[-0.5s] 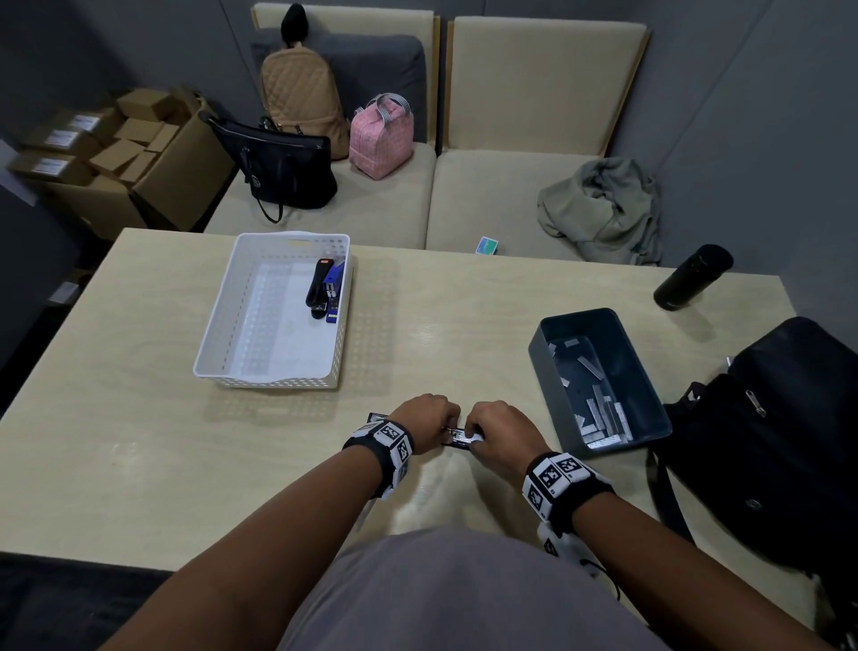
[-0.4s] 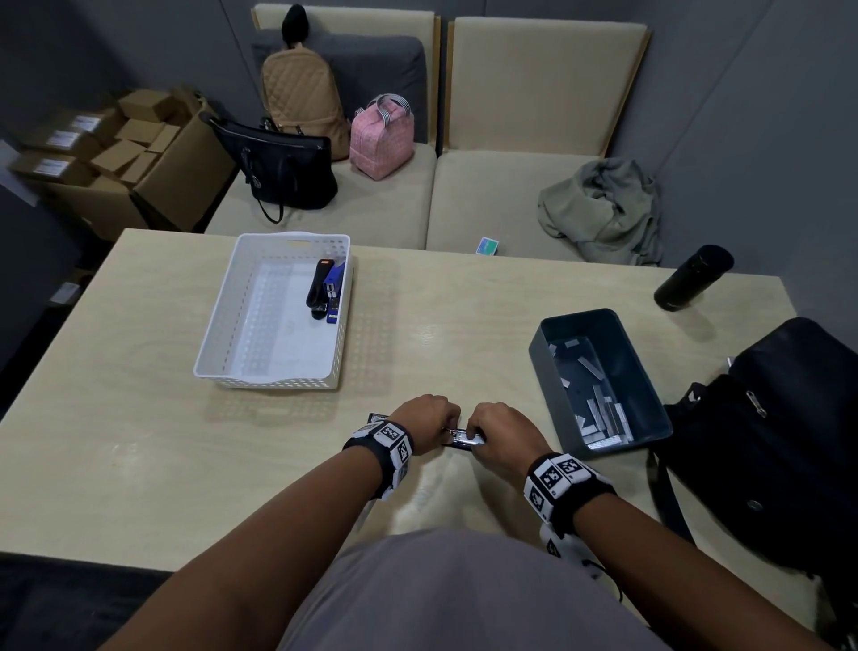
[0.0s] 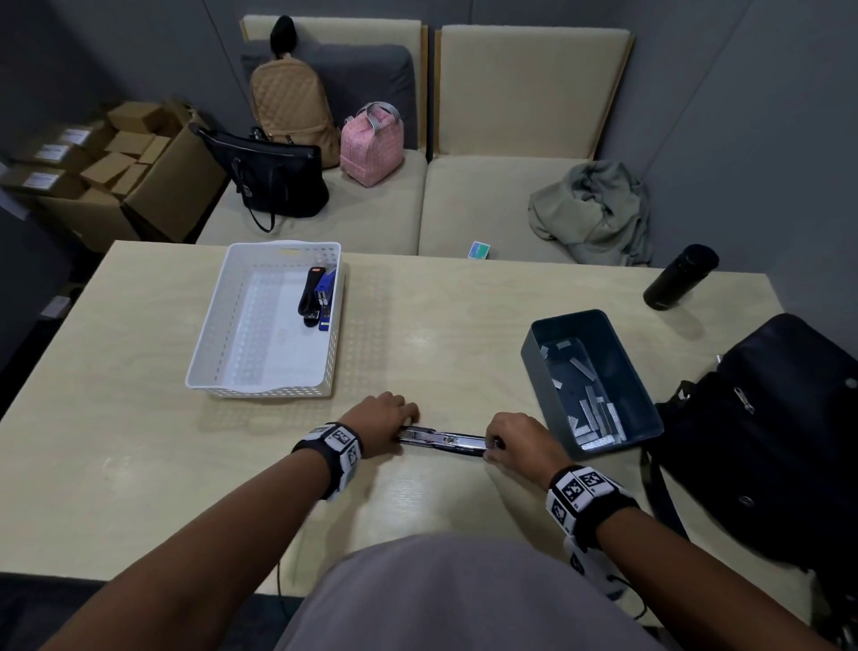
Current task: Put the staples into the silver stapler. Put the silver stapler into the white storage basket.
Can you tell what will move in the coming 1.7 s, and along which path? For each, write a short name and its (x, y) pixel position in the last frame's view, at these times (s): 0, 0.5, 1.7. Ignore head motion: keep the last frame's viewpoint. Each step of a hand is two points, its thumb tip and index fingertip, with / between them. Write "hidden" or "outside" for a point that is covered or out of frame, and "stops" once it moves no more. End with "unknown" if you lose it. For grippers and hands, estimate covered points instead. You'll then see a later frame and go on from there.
silver and black stapler: (445, 440) (469, 438) (290, 306)
left hand: (404, 451)/(412, 421) (440, 429)/(442, 416) (286, 282)/(300, 300)
right hand: (487, 452)/(491, 449) (498, 457)/(481, 418) (309, 295)/(303, 311)

